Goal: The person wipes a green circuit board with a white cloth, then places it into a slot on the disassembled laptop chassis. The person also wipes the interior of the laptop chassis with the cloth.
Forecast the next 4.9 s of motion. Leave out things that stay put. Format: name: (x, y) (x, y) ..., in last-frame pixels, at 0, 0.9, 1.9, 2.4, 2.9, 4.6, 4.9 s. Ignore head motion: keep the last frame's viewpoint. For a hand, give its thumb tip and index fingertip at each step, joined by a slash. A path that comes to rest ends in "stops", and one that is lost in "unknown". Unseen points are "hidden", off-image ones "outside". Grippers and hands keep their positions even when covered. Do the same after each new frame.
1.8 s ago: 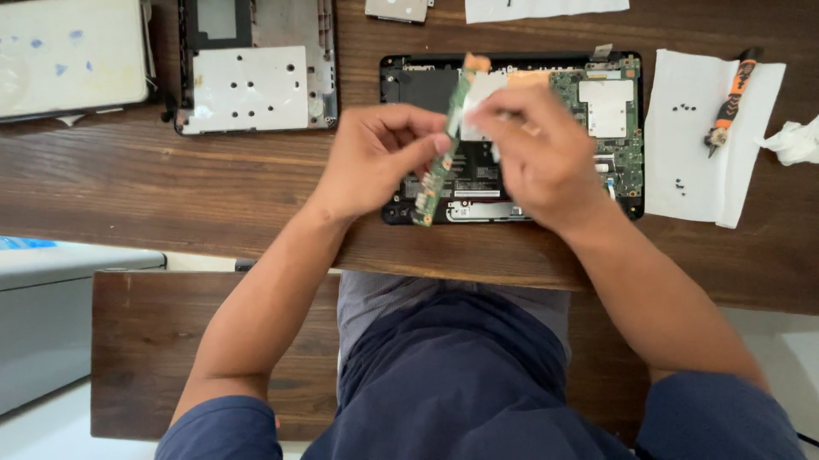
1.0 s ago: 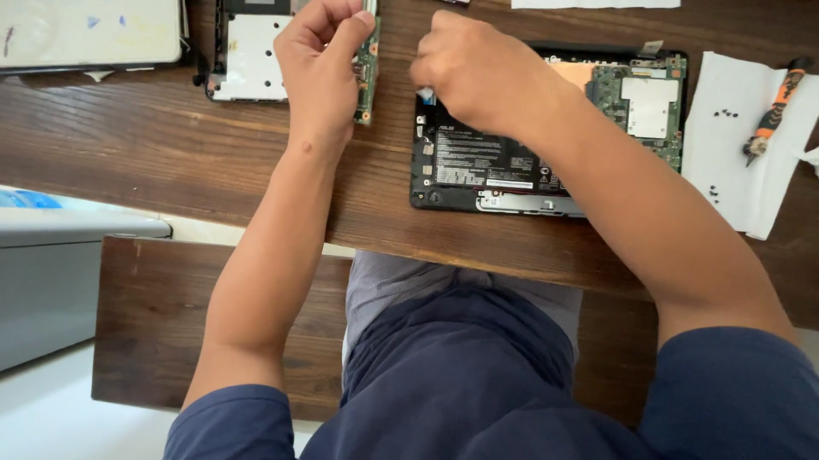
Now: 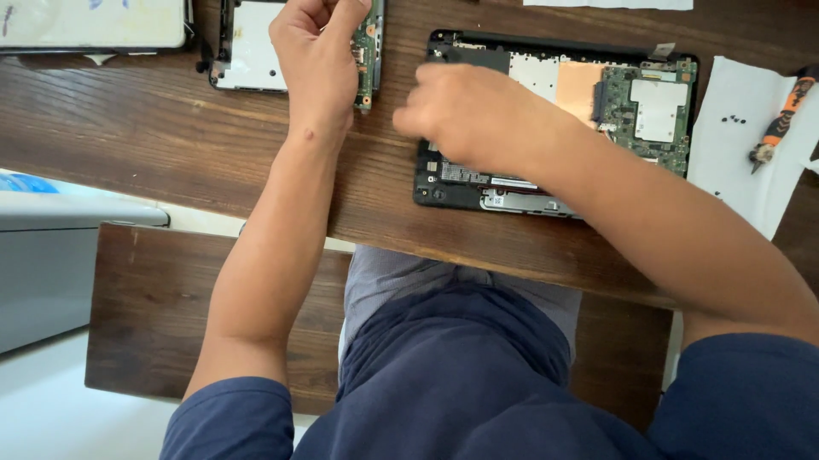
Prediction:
narrow green circuit board: (370, 42) (370, 33) (366, 31) (370, 26) (367, 26) (361, 24) (358, 26)
crumpled white cloth: (430, 109) (420, 183) (418, 145) (415, 166) (408, 172) outside (431, 10)
left hand: outside/(344, 26) outside/(363, 3) outside/(357, 5) outside outside outside outside
right hand: (440, 121)/(441, 138) (435, 165)/(431, 179) (424, 131)/(430, 131) (420, 154)/(428, 155) (431, 162)/(413, 154) outside (455, 26)/(450, 30)

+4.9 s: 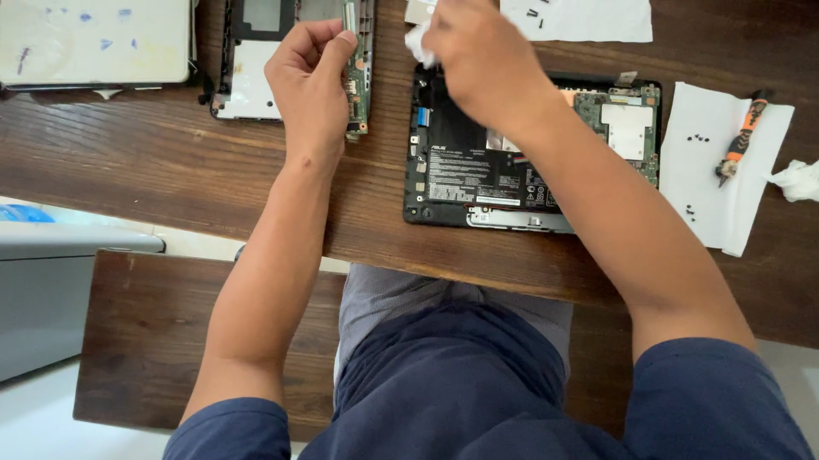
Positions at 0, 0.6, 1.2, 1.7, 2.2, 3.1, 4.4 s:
crumpled white cloth: (421, 43) (425, 12) (412, 84) (424, 93) hidden hidden (425, 71)
left hand: (346, 34)/(350, 35) (341, 33)/(346, 35) (350, 32)/(352, 30) (353, 50)/(355, 60) (352, 55)/(351, 57) (337, 41)/(335, 54) (333, 43)/(334, 52)
right hand: (444, 57)/(439, 60) (462, 8)/(431, 10) (437, 62)/(406, 79) (435, 94)/(438, 120) (426, 115)/(441, 130) (420, 116)/(386, 103) (431, 75)/(418, 64)

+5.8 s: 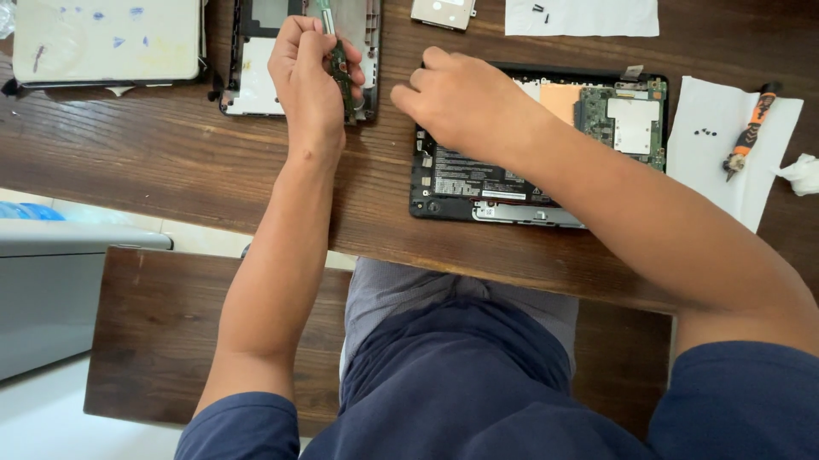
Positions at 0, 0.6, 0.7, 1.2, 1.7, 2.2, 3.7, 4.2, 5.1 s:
narrow green circuit board: (338, 51) (338, 52) (338, 50) (334, 51) (332, 53) (334, 52) (336, 44) (397, 61) (414, 108)
crumpled white cloth: hidden hidden (415, 141) (406, 157) (417, 95) (410, 159) (514, 286) (581, 18) (538, 6)
left hand: (326, 43)/(324, 47) (326, 39)/(326, 47) (327, 42)/(324, 48) (322, 40)/(320, 51) (323, 41)/(320, 52) (323, 39)/(320, 50) (329, 41)/(329, 48) (399, 59)/(398, 59) (419, 97)/(411, 58)
right hand: (427, 96)/(430, 111) (429, 122)/(420, 126) (416, 128)/(407, 123) (420, 142)/(421, 153) (426, 92)/(413, 87) (425, 147)/(419, 160) (511, 294)/(491, 291) (573, 8)/outside (470, 52)/(454, 46)

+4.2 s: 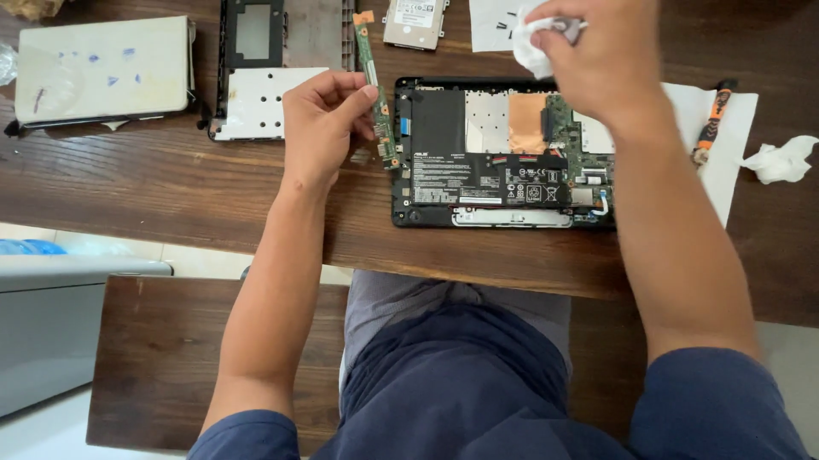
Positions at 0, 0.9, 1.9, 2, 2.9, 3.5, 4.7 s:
narrow green circuit board: (375, 89) (394, 130) (397, 136) (397, 138) (403, 135) stops
crumpled white cloth: (537, 42) (496, 38) stops
left hand: (376, 88)/(375, 87) (397, 120)/(388, 85) (391, 130)/(391, 95) (391, 130)/(389, 96) (405, 136)/(399, 121) (404, 135)/(398, 123) (408, 133)/(404, 129)
right hand: (534, 32)/(528, 22) (444, 77)/(429, 71) (432, 126)/(425, 116) (429, 118)/(421, 110) (418, 119)/(408, 110) (425, 128)/(418, 112) (425, 133)/(418, 113)

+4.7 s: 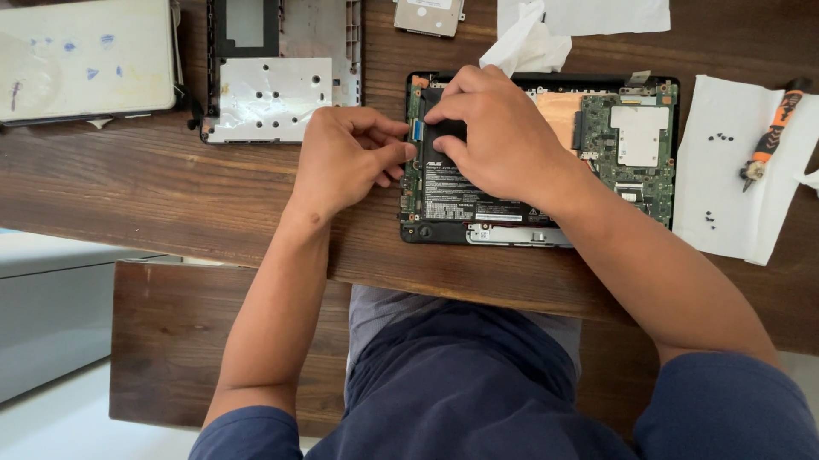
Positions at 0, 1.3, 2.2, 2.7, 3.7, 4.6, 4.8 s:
left hand: (415, 147)/(411, 141) (413, 146)/(410, 144) (410, 147)/(405, 143) (410, 149)/(406, 142) (405, 177)/(410, 150) (415, 201)/(406, 178) (411, 200)/(406, 178)
right hand: (435, 143)/(427, 119) (434, 144)/(427, 123) (440, 142)/(428, 123) (440, 143)/(428, 123) (438, 145)/(424, 120) (424, 51)/(407, 55) (400, 80)/(401, 86)

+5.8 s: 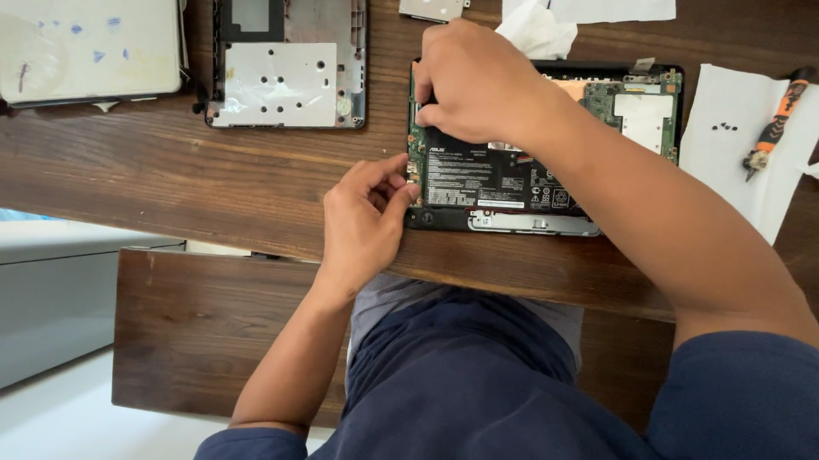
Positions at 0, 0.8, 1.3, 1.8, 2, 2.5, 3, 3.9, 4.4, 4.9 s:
left hand: (412, 187)/(409, 159) (411, 188)/(410, 159) (408, 189)/(407, 147) (413, 174)/(418, 154) (418, 177)/(418, 154) (416, 184)/(409, 152) (414, 183)/(410, 138) (403, 186)/(407, 142) (402, 189)/(406, 136) (398, 189)/(413, 111)
right hand: (417, 119)/(429, 111) (444, 105)/(420, 116) (434, 108)/(430, 128) (485, 85)/(486, 86) (478, 109)/(476, 90) (457, 128)/(469, 89) (458, 119)/(469, 81) (425, 112)/(426, 87) (437, 95)/(423, 103) (440, 97)/(422, 104)

